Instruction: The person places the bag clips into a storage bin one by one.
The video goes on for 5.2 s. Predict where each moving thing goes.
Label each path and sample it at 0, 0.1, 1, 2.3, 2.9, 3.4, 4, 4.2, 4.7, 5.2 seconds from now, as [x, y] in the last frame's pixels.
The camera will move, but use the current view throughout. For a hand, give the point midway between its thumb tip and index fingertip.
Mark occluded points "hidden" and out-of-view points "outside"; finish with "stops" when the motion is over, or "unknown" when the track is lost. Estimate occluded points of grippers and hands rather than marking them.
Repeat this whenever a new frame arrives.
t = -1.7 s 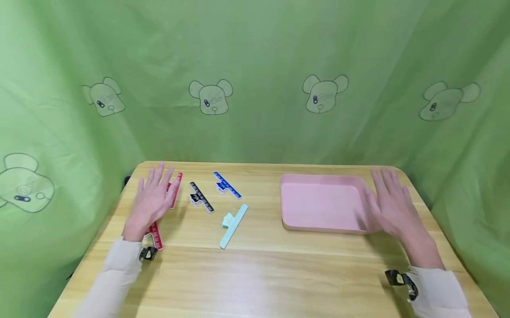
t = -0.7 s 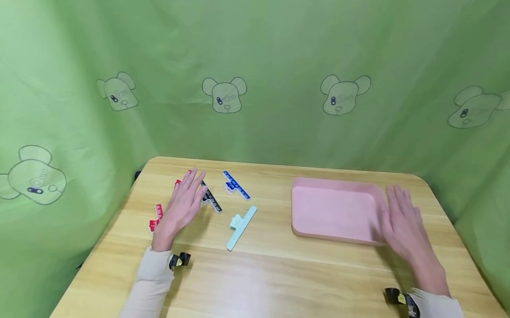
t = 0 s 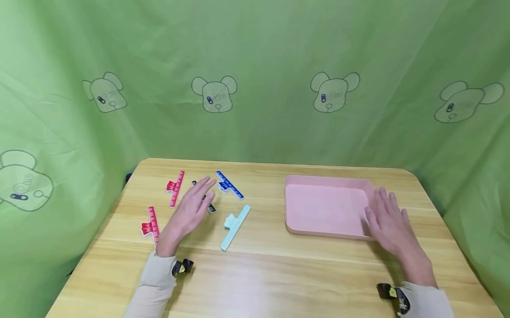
mint green bag clip: [235, 226] [235, 226] [235, 226] [235, 226] [234, 227] [233, 227] [234, 226] [235, 225] [238, 216] [243, 206]
left hand: [227, 186] [228, 188] [237, 198] [245, 220] [244, 221] [243, 220] [244, 220] [245, 218] [248, 211] [253, 203]

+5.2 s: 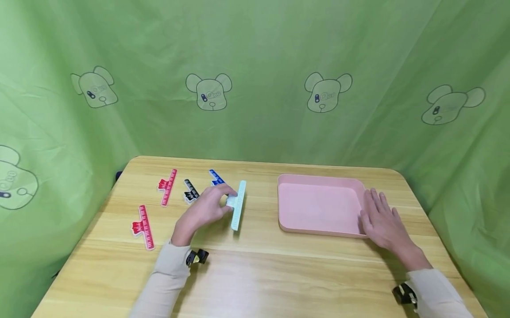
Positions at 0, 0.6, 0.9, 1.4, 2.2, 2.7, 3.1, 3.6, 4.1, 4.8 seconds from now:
mint green bag clip: [237, 204] [247, 198] [251, 197] [258, 195] [275, 195] [285, 195] [294, 197] [304, 198] [316, 198] [326, 196]
left hand: [247, 202] [257, 197] [260, 195] [268, 194] [284, 193] [294, 195] [303, 196] [313, 197] [323, 197] [335, 194]

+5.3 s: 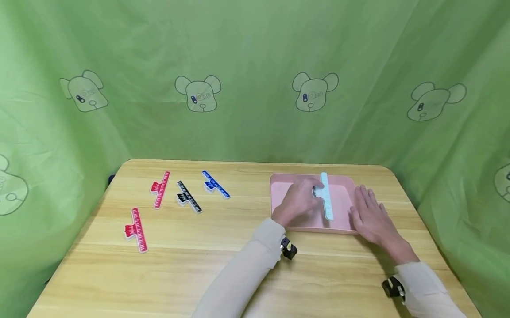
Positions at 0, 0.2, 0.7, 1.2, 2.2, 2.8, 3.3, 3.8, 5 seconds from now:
mint green bag clip: [325, 194] [330, 196] [331, 200] [333, 204] [341, 204] [347, 205] stops
left hand: [333, 193] [337, 194] [340, 198] [345, 201] [347, 202] [355, 204] [353, 202] [350, 198] [347, 197]

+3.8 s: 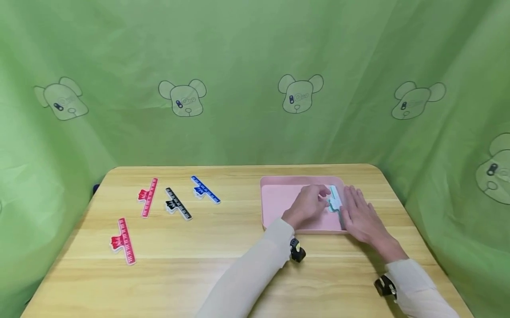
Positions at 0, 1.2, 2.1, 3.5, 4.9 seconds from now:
left hand: [339, 197] [336, 197] [300, 190] [255, 171] [220, 172]

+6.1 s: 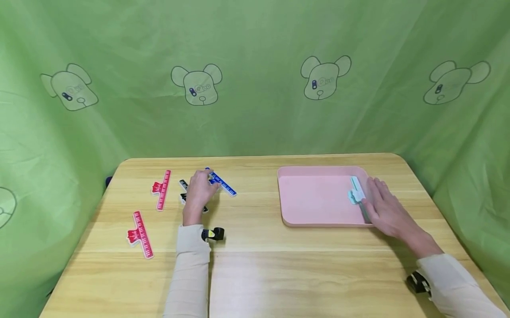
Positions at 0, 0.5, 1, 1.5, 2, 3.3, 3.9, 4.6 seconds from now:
blue bag clip: [219, 182] [219, 182] [220, 182] [221, 183] [220, 182] [225, 175] [228, 175] [236, 175]
left hand: [229, 178] [230, 182] [231, 183] [230, 184] [231, 183] [235, 176] [238, 176] [245, 175]

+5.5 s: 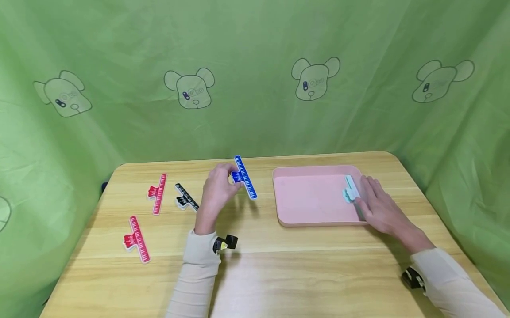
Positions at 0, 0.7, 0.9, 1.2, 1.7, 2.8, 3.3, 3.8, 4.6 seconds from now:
blue bag clip: [244, 178] [249, 178] [252, 179] [260, 179] [266, 181] [275, 181] [285, 180] [290, 181] [305, 176]
left hand: [253, 178] [258, 178] [262, 178] [269, 178] [275, 180] [284, 179] [293, 179] [298, 180] [313, 176]

